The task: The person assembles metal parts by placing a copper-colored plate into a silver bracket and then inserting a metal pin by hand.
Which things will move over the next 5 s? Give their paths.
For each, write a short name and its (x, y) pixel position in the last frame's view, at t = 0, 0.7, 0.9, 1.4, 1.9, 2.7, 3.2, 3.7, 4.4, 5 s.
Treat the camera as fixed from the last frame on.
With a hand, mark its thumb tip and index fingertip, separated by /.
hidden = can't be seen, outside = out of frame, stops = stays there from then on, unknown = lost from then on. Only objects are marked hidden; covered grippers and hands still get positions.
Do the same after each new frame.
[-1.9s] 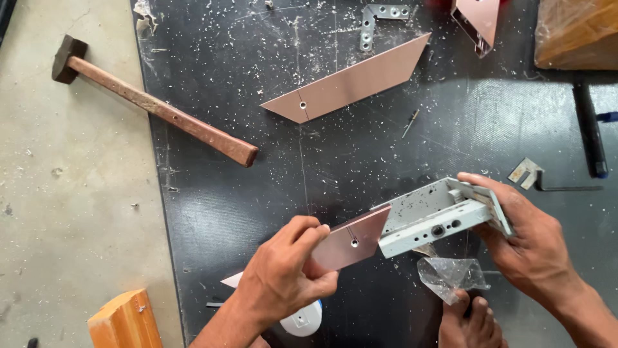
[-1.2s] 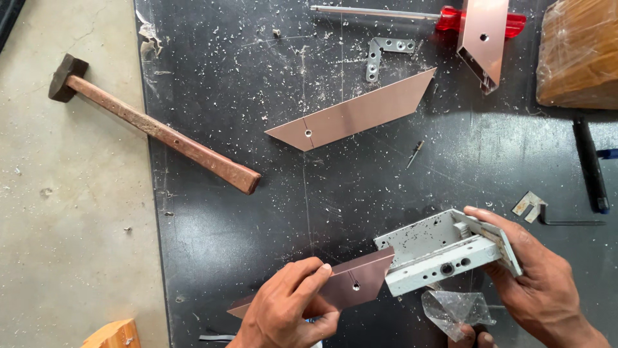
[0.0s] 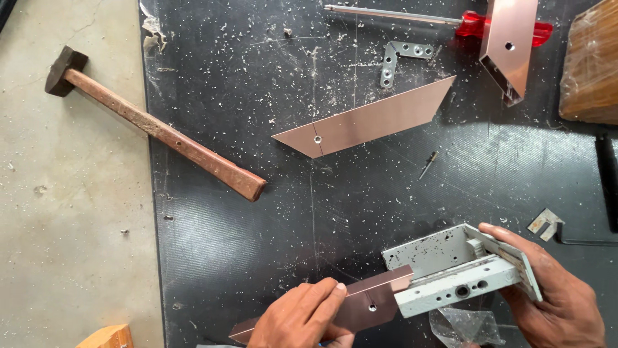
copper-colored mitered plate: (340, 307) (374, 305) (377, 303) (416, 269) (420, 269) (422, 266) stops
left hand: (341, 327)/(337, 288) (376, 321)/(372, 279) (381, 320)/(375, 277) (421, 313)/(414, 257) (418, 310)/(415, 253) (420, 317)/(415, 252) (419, 314)/(416, 255) (420, 306)/(416, 252) stops
right hand: (494, 278)/(493, 236) (496, 281)/(497, 235) (491, 277)/(494, 228) (479, 291)/(483, 234) (476, 287)/(481, 235) (474, 283)/(478, 233) (475, 284)/(478, 236) (478, 279)/(480, 232) (480, 281)/(482, 232) (483, 281)/(483, 233)

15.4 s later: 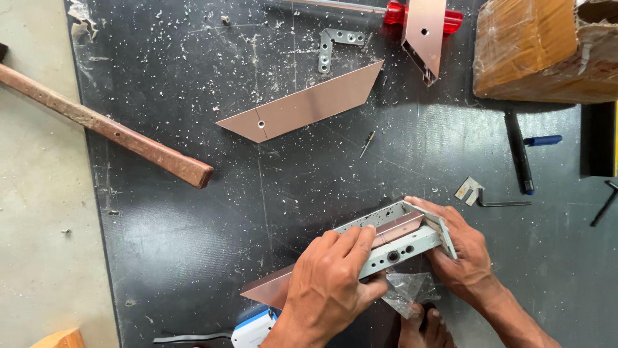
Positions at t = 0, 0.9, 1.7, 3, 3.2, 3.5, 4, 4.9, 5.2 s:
copper-colored mitered plate: (378, 236) (378, 235) (380, 234) (378, 237) (366, 246) (320, 272) (276, 287) (225, 247) (225, 247)
black hex key: (499, 204) (499, 204) (499, 204) (499, 204) (499, 204) (499, 204) (499, 204) (493, 215) (447, 246)
left hand: (379, 280)/(370, 228) (380, 283)/(370, 226) (380, 282)/(371, 227) (377, 276)/(367, 228) (363, 274)/(355, 230) (313, 287)/(309, 243) (270, 307)/(258, 263) (422, 257)/(412, 230) (413, 270)/(419, 228)
right hand: (418, 234)/(412, 204) (419, 235)/(412, 205) (418, 236)/(412, 204) (419, 233)/(411, 205) (418, 233)/(411, 204) (419, 234)/(413, 203) (421, 235)/(421, 207) (497, 231)/(501, 222) (472, 250)/(454, 241)

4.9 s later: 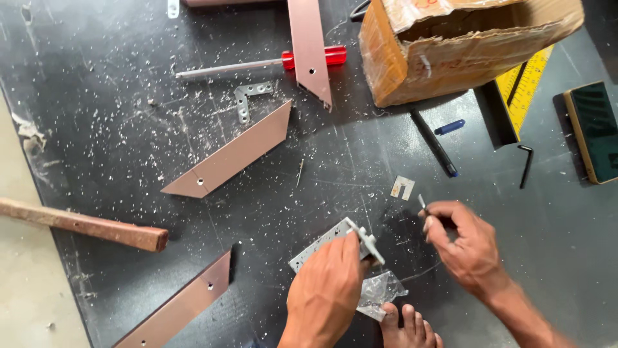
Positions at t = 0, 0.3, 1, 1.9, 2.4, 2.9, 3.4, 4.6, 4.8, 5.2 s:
silver metal bracket jig: (333, 251) (341, 250) (335, 252) (335, 249) (337, 247) (338, 245) (339, 243) (351, 255) stops
black hex key: (425, 209) (392, 248) (383, 244) hidden hidden hidden (400, 228) (428, 232) (440, 253) (446, 266)
left hand: (368, 265)/(352, 243) (361, 279)/(351, 240) (360, 273)/(349, 236) (356, 248)/(349, 222) (345, 207)/(340, 183) (330, 203)/(327, 178) (361, 251)/(358, 228) (385, 268)/(370, 236) stops
right hand: (428, 223)/(430, 214) (409, 247)/(394, 242) (387, 234)/(381, 244) (371, 219)/(383, 234) (348, 172)/(347, 177) (321, 169)/(316, 162) (402, 246)/(389, 228) (414, 237)/(409, 235) (428, 254)/(429, 258) (430, 263)/(432, 270)

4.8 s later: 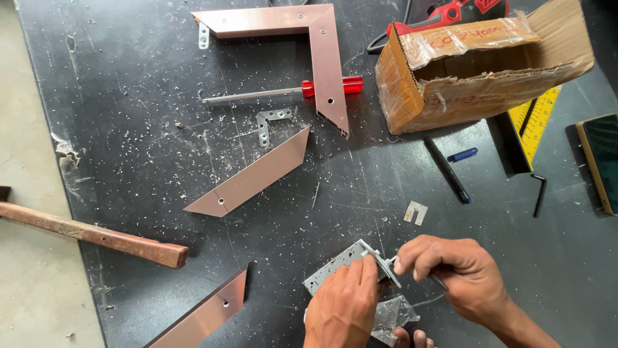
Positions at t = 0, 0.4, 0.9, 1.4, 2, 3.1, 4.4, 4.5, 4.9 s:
silver metal bracket jig: (351, 275) (352, 274) (349, 274) (349, 275) (349, 275) (342, 278) stops
black hex key: (435, 276) (440, 290) (436, 243) (422, 246) hidden (434, 216) stops
small slotted metal shim: (415, 213) (415, 213) (415, 213) (415, 213) (409, 225) (347, 280) (354, 272) (356, 270) hidden
left hand: (381, 290)/(369, 257) (380, 290)/(368, 256) (379, 285)/(367, 258) (374, 284)/(367, 264) (382, 282)/(367, 269) (370, 284)/(365, 275) stops
right hand: (424, 277)/(424, 281) (425, 286)/(427, 293) (430, 253)/(425, 239) (424, 236)/(430, 231) (418, 229)/(430, 222) (385, 282)/(392, 275) (380, 264)/(387, 262) (382, 263)/(391, 262) (387, 263)/(394, 262)

